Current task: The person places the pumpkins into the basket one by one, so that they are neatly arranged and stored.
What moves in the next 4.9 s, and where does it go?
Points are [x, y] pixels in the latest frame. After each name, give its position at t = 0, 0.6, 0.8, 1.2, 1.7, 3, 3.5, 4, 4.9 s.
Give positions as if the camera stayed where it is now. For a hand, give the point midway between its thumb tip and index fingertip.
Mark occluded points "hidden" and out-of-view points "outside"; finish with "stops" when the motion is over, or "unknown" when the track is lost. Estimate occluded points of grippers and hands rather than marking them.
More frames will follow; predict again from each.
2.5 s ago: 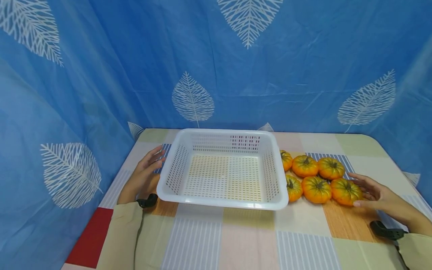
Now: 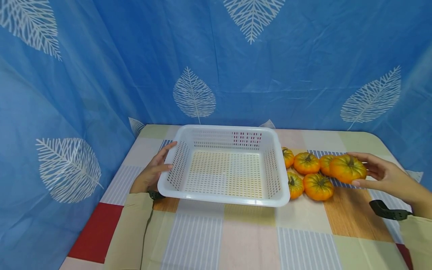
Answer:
small orange pumpkin: [348, 169] [335, 162] [330, 161] [320, 156] [308, 154] [276, 143] [261, 143] [246, 144] [226, 143]
right hand: [352, 167] [339, 160] [335, 158] [324, 154] [312, 151] [279, 141] [264, 141] [250, 142] [229, 141]

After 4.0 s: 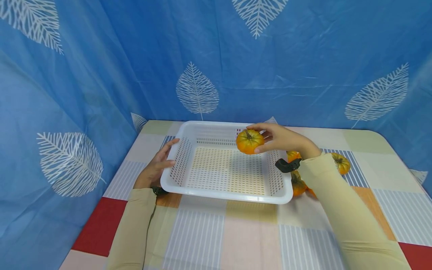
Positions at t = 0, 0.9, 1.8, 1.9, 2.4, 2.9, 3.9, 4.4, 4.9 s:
small orange pumpkin: [250, 142] [229, 140] [217, 144] [216, 146] [212, 150] [208, 151] [203, 149] stops
right hand: [253, 140] [232, 138] [219, 143] [218, 144] [213, 149] [209, 149] [210, 146] [213, 145] [214, 140]

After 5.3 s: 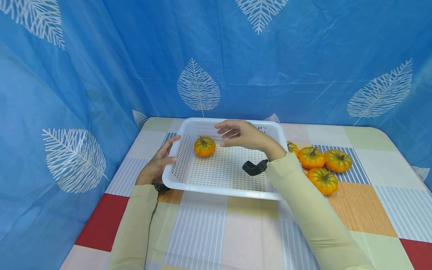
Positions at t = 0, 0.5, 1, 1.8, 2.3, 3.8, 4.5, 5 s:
right hand: [220, 136] [229, 136] [249, 138] [278, 147] [294, 155] [330, 171] [331, 177] [328, 180]

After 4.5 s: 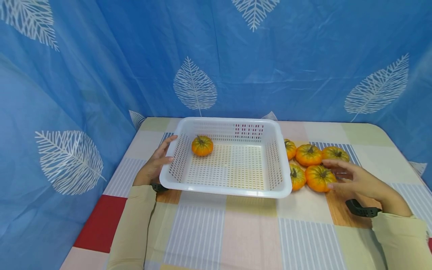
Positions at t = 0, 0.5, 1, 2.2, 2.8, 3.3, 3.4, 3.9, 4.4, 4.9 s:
small orange pumpkin: [321, 178] [321, 179] [321, 179] [322, 172] [320, 165] [308, 158] [305, 156] [292, 150] [277, 144] [263, 141]
right hand: [329, 174] [326, 177] [326, 178] [328, 169] [326, 163] [315, 155] [313, 154] [298, 148] [282, 142] [269, 138]

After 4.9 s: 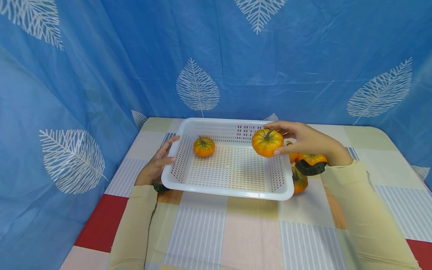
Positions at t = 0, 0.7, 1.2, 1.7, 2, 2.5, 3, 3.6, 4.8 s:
small orange pumpkin: [267, 143] [252, 139] [243, 137] [237, 139] [234, 141] [231, 142] [228, 144] [227, 148] [225, 148]
right hand: [272, 139] [255, 136] [246, 134] [239, 137] [236, 138] [233, 139] [229, 141] [228, 145] [227, 145]

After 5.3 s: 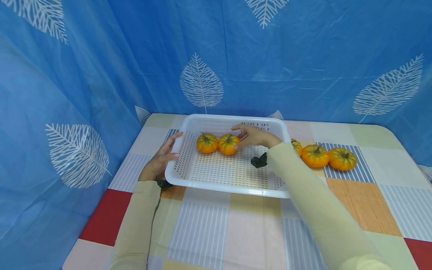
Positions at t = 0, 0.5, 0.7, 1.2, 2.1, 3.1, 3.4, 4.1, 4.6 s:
right hand: [234, 138] [236, 135] [237, 134] [239, 131] [247, 137] [273, 148] [282, 151] [304, 162] [307, 166]

